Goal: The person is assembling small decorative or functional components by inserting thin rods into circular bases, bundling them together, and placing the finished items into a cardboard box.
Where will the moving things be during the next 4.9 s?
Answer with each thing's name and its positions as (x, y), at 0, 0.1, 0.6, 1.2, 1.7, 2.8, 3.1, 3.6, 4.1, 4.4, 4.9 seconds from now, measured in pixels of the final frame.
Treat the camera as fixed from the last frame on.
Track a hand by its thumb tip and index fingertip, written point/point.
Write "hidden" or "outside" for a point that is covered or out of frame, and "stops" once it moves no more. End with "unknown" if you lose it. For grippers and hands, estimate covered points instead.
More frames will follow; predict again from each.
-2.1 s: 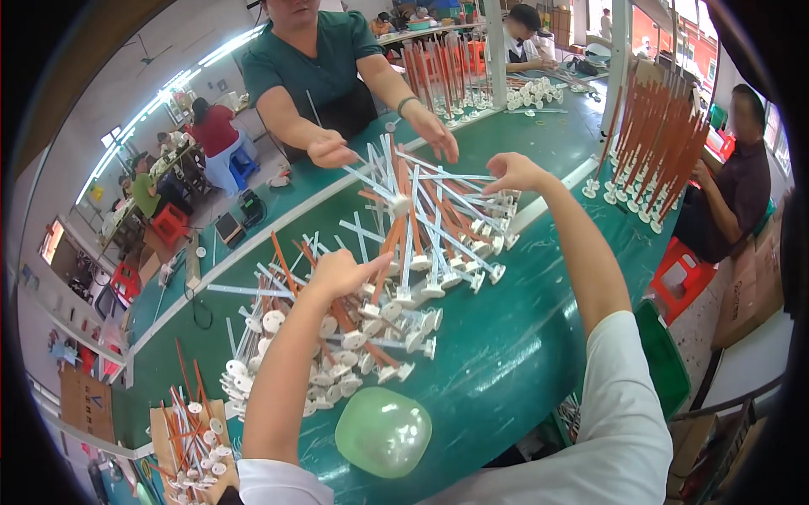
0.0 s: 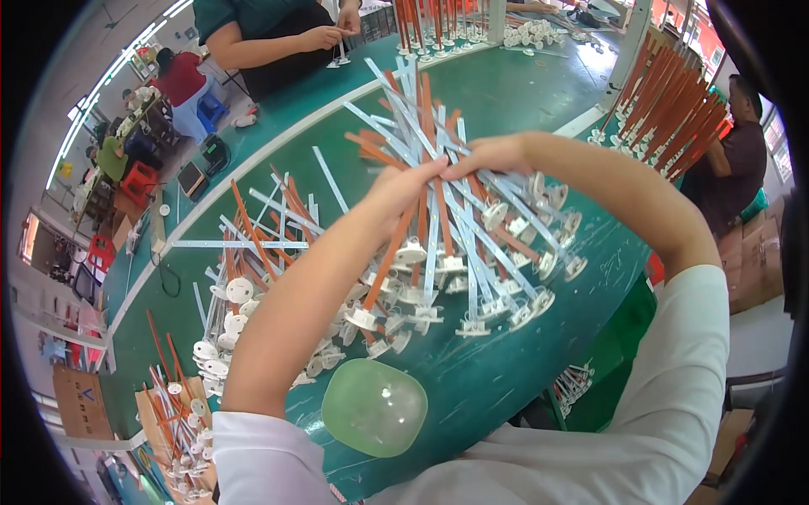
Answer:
large bunch of white and orange LED strips with round bases: (458, 227) (446, 237) (439, 232) (436, 245) stops
white LED strip with round base: hidden hidden hidden hidden hidden (255, 427) (254, 423) (254, 427) (239, 407) (239, 413) (252, 436)
left hand: (440, 157)/(437, 164) (439, 176)/(431, 189) (248, 361)/(227, 388) (278, 472)/(289, 489) (304, 469)/(303, 487) (330, 439)/(305, 431) (329, 437)/(307, 426) (314, 439)/(303, 433) (317, 422)/(307, 418) (312, 425)/(300, 419) (319, 442)/(305, 436)
right hand: (440, 176)/(444, 183) (441, 190)/(446, 204) (412, 185)/(451, 189) (505, 228)/(508, 206) (473, 278)/(457, 273) (329, 453)/(321, 457) (332, 447)/(322, 449) (337, 433)/(332, 417) (371, 407)/(362, 394) (378, 453)/(356, 442) (336, 435)/(337, 432)

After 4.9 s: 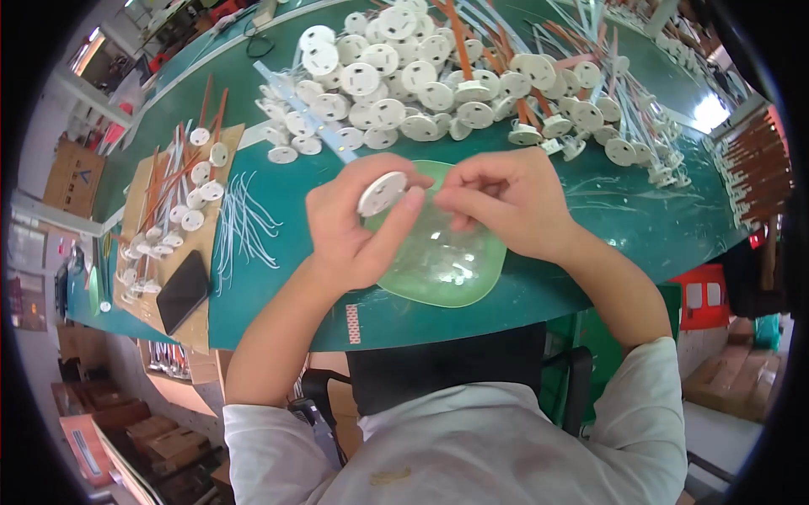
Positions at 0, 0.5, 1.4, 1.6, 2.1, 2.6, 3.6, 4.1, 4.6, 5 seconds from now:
white LED strip with round base: (329, 136) (330, 135) (320, 186) (320, 175) (339, 185) (304, 178) (672, 213) (660, 212) (657, 222) (656, 223)
bundle of white and orange LED strips with round bases: hidden hidden hidden hidden hidden hidden (146, 238) (116, 225) (146, 217) (133, 220)
left hand: (420, 195)/(417, 167) (419, 201)/(392, 175) (423, 225)/(428, 150) (426, 223)/(430, 154) (424, 232)/(431, 156) (441, 223)/(457, 157) (121, 236)/(120, 252) (116, 218)/(116, 221) (156, 218)/(146, 206) (140, 213)/(134, 214)
right hand: (447, 200)/(446, 200) (452, 197)/(446, 192) (456, 224)/(449, 206) (456, 230)/(443, 203) (465, 233)/(457, 209) (470, 210)/(460, 202) (650, 240)/(632, 253) (643, 235)/(627, 246) (643, 242)/(626, 255) (640, 242)/(625, 254)

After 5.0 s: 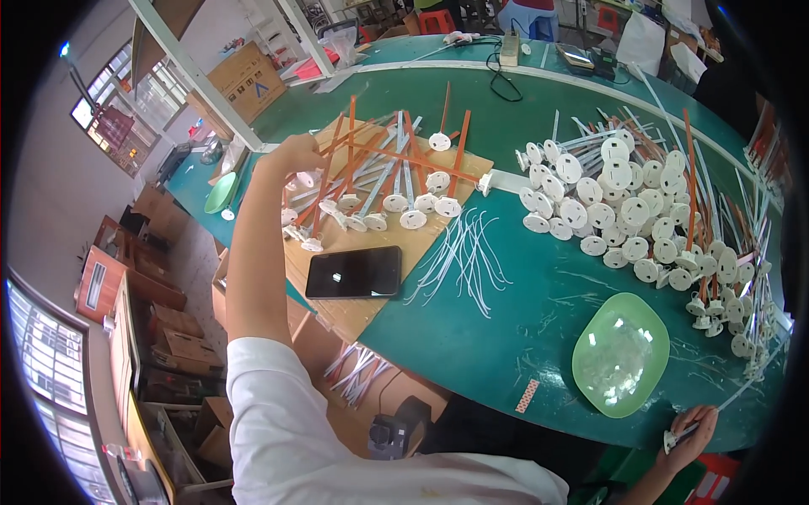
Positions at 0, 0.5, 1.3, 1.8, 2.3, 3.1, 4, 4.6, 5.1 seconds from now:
white LED strip with round base: (729, 400) (717, 404) (716, 408) (715, 402) (617, 294) hidden hidden hidden hidden
bundle of white and orange LED strips with round bases: (310, 164) (294, 142) (267, 134) (266, 128) (470, 249) (615, 357) (626, 381) (623, 390) (614, 391)
small bunch of orange and white LED strips with round bases: hidden hidden hidden hidden hidden (408, 144) (408, 144) (443, 71) (439, 104)
left hand: (322, 163)/(313, 160) (305, 132)/(305, 135) (287, 115)/(296, 128) (289, 97)/(307, 128) (530, 272)/(522, 276) (377, 167)/(373, 157) (322, 113)/(319, 110) (443, 58)/(404, 20) (439, 104)/(433, 100)
right hand: (713, 411)/(700, 416) (708, 408)/(696, 415) (706, 410)/(694, 415) (703, 404)/(694, 405) (488, 396)/(561, 311) (602, 346)/(585, 361) (622, 357)/(606, 377) (619, 367)/(593, 383) (607, 368)/(588, 390)

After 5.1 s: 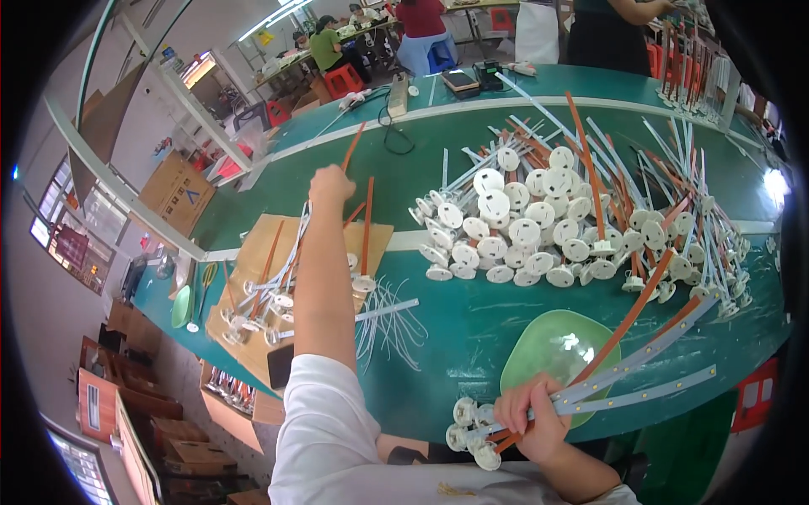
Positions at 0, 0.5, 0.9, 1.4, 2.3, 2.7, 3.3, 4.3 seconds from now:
bundle of white and orange LED strips with round bases: (569, 394) (563, 374) (551, 396) (544, 388) (468, 368) (479, 355) (499, 349) (486, 339)
small bunch of orange and white LED strips with round bases: (339, 183) (349, 199) (362, 196) (273, 291) hidden hidden hidden hidden
white LED strip with round base: (373, 313) (373, 313) (373, 313) (373, 313) (373, 313) (352, 308) hidden hidden
left hand: (342, 180)/(337, 176) (355, 195)/(351, 203) (362, 208)/(355, 204) (270, 217)/(287, 243) (429, 406)/(440, 372) (315, 316)/(319, 317) (312, 323)/(315, 318) (251, 249)/(257, 261)
right hand: (539, 384)/(528, 408) (518, 367)/(511, 395) (504, 392)/(496, 418) (495, 386)/(483, 407) (430, 376)/(443, 373) (440, 365)/(450, 373) (454, 361)/(460, 357) (450, 343)/(454, 344)

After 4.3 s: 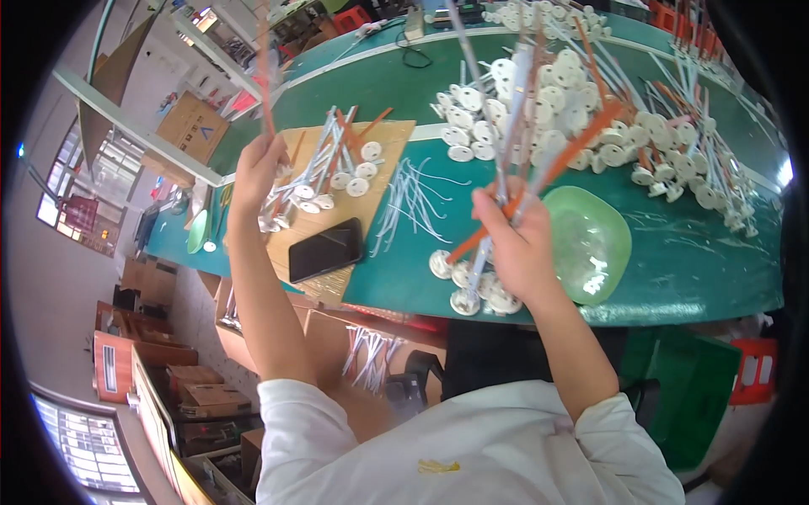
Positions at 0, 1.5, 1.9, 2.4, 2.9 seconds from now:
green plastic bowl: (585, 245) (577, 235) (638, 255) (620, 271) (620, 271)
bundle of white and orange LED strips with round bases: (512, 196) (461, 163) (523, 157) (483, 178) (462, 201)
left hand: (280, 136)/(285, 149) (496, 143)/(485, 146) (561, 122)/(536, 111) (492, 91)/(489, 87) (397, 52)/(395, 43)
right hand: (479, 197)/(482, 202) (612, 214)/(631, 197) (644, 201)/(662, 161) (378, 71)/(413, 20) (324, 151)/(320, 67)

